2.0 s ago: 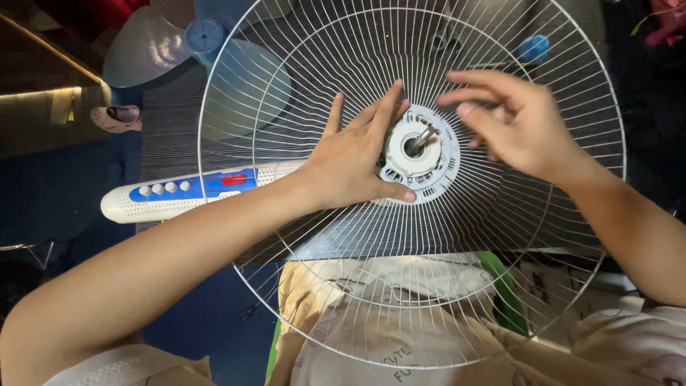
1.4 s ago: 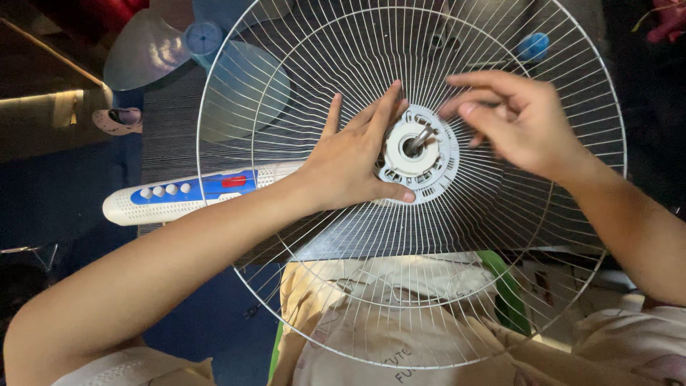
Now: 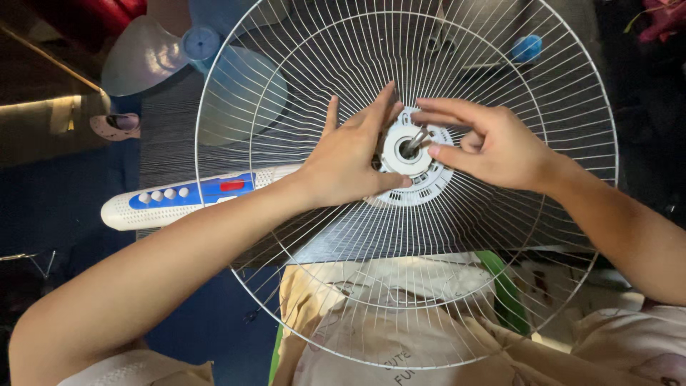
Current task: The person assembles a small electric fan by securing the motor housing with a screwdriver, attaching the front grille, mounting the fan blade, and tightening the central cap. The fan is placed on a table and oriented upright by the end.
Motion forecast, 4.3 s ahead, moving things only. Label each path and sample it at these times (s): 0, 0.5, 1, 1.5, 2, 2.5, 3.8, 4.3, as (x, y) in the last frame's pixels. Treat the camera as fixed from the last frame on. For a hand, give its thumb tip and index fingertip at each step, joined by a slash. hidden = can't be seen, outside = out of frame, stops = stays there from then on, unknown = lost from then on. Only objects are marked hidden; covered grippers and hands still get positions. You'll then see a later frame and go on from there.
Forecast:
round white wire grille: (407, 163) (407, 163) (407, 163) (407, 163) (407, 163) (407, 163) (407, 163) (388, 145)
translucent blue fan blade: (200, 46) (200, 46) (200, 46) (200, 46) (200, 46) (200, 46) (362, 9) (403, 95)
left hand: (407, 189)/(384, 79) (377, 160)/(384, 77) (382, 150)/(390, 96) (376, 171)/(396, 99) (374, 155)/(394, 84) (216, 28)/outside (353, 78)/outside (395, 144)/(396, 86)
right hand: (437, 153)/(421, 104) (442, 159)/(427, 131) (433, 170)/(416, 128) (431, 171)/(421, 138) (421, 179)/(433, 145) (428, 188)/(438, 152) (443, 113)/(436, 84) (540, 27)/(487, 22)

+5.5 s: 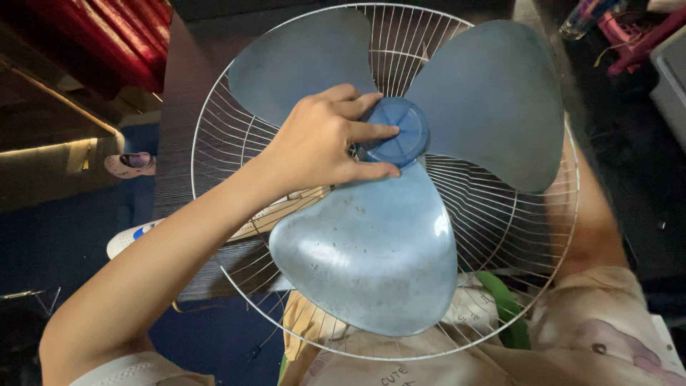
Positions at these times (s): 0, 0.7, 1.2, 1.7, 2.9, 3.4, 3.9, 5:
translucent blue fan blade: (394, 132) (385, 140) (385, 147) (383, 150) (376, 138) (375, 138) (376, 137) (381, 152)
blue plastic blade cap: hidden hidden (394, 129) (380, 141) (380, 125) (377, 125) (381, 126) (378, 153)
left hand: (389, 179)/(392, 127) (386, 180)/(390, 103) (385, 185)/(372, 104) (384, 191)/(371, 103) (381, 143)/(379, 99) (377, 145)/(367, 94) (362, 151)/(372, 89) (376, 177)/(371, 80)
right hand: (553, 67)/(543, 41) (549, 62)/(554, 48) (437, 135)/(417, 113) (399, 156)/(377, 138) (426, 155)/(430, 144) (429, 133)/(431, 132) (536, 114)/(539, 104) (384, 165)/(364, 152)

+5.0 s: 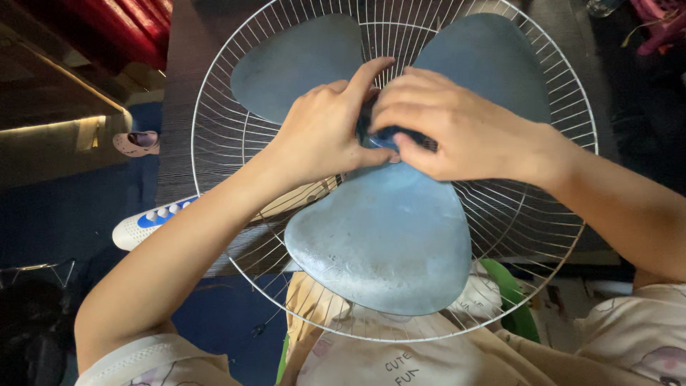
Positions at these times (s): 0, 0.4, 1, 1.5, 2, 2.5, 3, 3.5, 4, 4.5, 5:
translucent blue fan blade: (392, 134) (395, 132) (399, 135) (402, 133) (404, 134) (406, 133) (407, 129) stops
blue plastic blade cap: (391, 133) (398, 116) (396, 116) (404, 117) (409, 118) (409, 120) (412, 104) (414, 119) (410, 107) stops
left hand: (388, 159)/(386, 56) (391, 161)/(386, 57) (393, 163)/(386, 62) (396, 167)/(387, 83) (398, 167)/(386, 93) (399, 167)/(389, 90) (400, 161)/(388, 89) (398, 161)/(384, 93) (399, 158)/(388, 71) (399, 160)/(386, 64) (401, 160)/(388, 51)
right hand: (398, 145)/(378, 131) (394, 132)/(379, 91) (400, 142)/(381, 129) (409, 115)/(399, 81) (416, 129)/(396, 99) (412, 135)/(397, 104) (391, 119)/(436, 94) (430, 122)/(395, 125) (395, 124)/(398, 76) (405, 134)/(380, 101) (407, 125)/(393, 104)

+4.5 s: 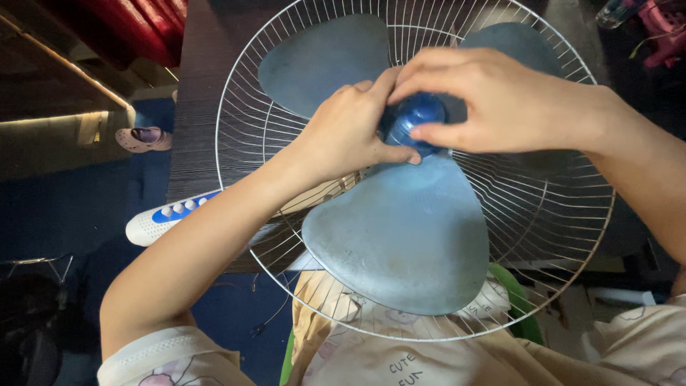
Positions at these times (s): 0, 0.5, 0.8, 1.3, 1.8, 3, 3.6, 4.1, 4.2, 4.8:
white fan body with blue control panel: (311, 197) (311, 197) (311, 197) (311, 197) (311, 197) (311, 197) (311, 197) (311, 197) (311, 197) (308, 161)
round white wire grille: (415, 161) (415, 161) (415, 161) (415, 161) (415, 161) (415, 161) (415, 161) (415, 161) (415, 161) (426, 118)
translucent blue fan blade: (415, 131) (417, 132) (417, 132) (414, 132) (412, 132) (412, 134) (414, 130) (414, 120) (414, 120) (382, 88)
blue plastic blade cap: (421, 113) (424, 115) (422, 116) (419, 117) (416, 117) (417, 118) (418, 119) (419, 109) (419, 109) (379, 69)
left hand: (414, 162)/(405, 67) (417, 162)/(409, 55) (417, 165)/(404, 53) (415, 163)/(401, 54) (411, 165)/(397, 56) (414, 167)/(405, 53) (407, 158)/(406, 36) (208, 184)/(193, 132) (257, 210)/(251, 161) (298, 178)/(291, 147)
right hand: (424, 137)/(400, 104) (425, 128)/(411, 107) (430, 95)/(412, 41) (417, 116)/(406, 32) (425, 106)/(417, 14) (409, 136)/(419, 106) (424, 141)/(408, 110) (582, 154)/(602, 143) (537, 166)/(549, 156) (454, 142)/(466, 108)

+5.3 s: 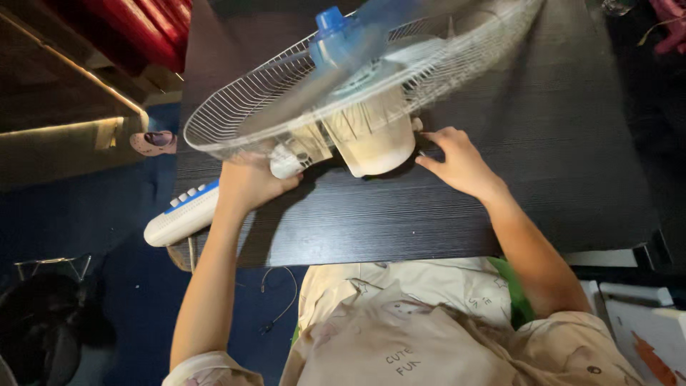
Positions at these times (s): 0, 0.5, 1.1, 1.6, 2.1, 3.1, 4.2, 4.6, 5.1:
white fan body with blue control panel: (281, 163) (275, 169) (275, 167) (278, 170) (278, 176) (320, 199) (319, 209) stops
round white wire grille: (364, 77) (355, 82) (344, 81) (348, 85) (345, 88) (359, 93) (369, 99) stops
translucent blue fan blade: (343, 49) (340, 47) (334, 40) (337, 44) (334, 46) (359, 49) (358, 52) (354, 53) (350, 57)
black-handled screwdriver: hidden (440, 136) (472, 114) (504, 123) (489, 131) (406, 166) (386, 180) (384, 196) (373, 206)
left hand: (297, 179)/(277, 162) (300, 180)/(277, 157) (311, 171)/(283, 166) (308, 175)/(282, 152) (309, 171)/(297, 139) (359, 172)/(362, 156) (359, 188)/(360, 151) (349, 187)/(351, 159) (343, 185)/(346, 156)
right hand: (418, 156)/(420, 135) (442, 145)/(442, 133) (466, 127)/(463, 114) (500, 108)/(478, 113) (494, 106)/(458, 129) (386, 168)/(392, 152) (375, 184)/(397, 165) (374, 204)/(391, 194) (355, 212)/(372, 203)

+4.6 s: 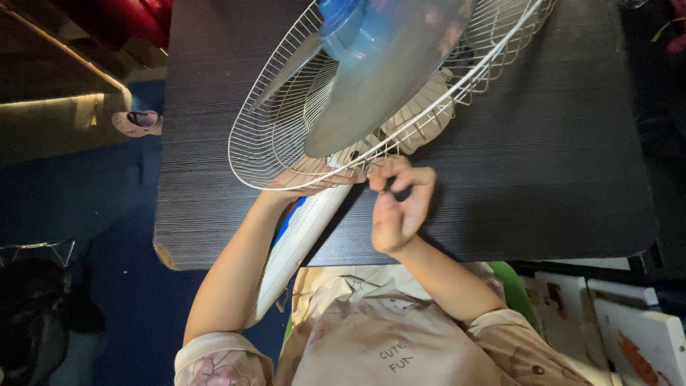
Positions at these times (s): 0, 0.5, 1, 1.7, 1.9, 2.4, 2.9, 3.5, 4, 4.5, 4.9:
black-handled screwdriver: (390, 187) (379, 197) (401, 176) (395, 178) (394, 175) (389, 174) (463, 269) (429, 205) (408, 166) stops
left hand: (351, 178)/(354, 149) (345, 176)/(348, 146) (353, 177)/(356, 156) (357, 175)/(357, 151) (357, 175)/(356, 149) (355, 175)/(356, 151) (357, 181)/(351, 140) (357, 176)/(350, 127) (360, 175)/(353, 134) (359, 167)/(360, 148) (361, 172)/(362, 140)
right hand: (380, 194)/(397, 185) (361, 202)/(378, 194) (407, 183)/(405, 172) (386, 195)/(414, 180) (399, 182)/(412, 174) (393, 184)/(401, 180) (449, 244)/(468, 245) (454, 335)/(465, 324) (403, 172)/(430, 159) (398, 166)/(424, 153) (398, 167)/(424, 155)

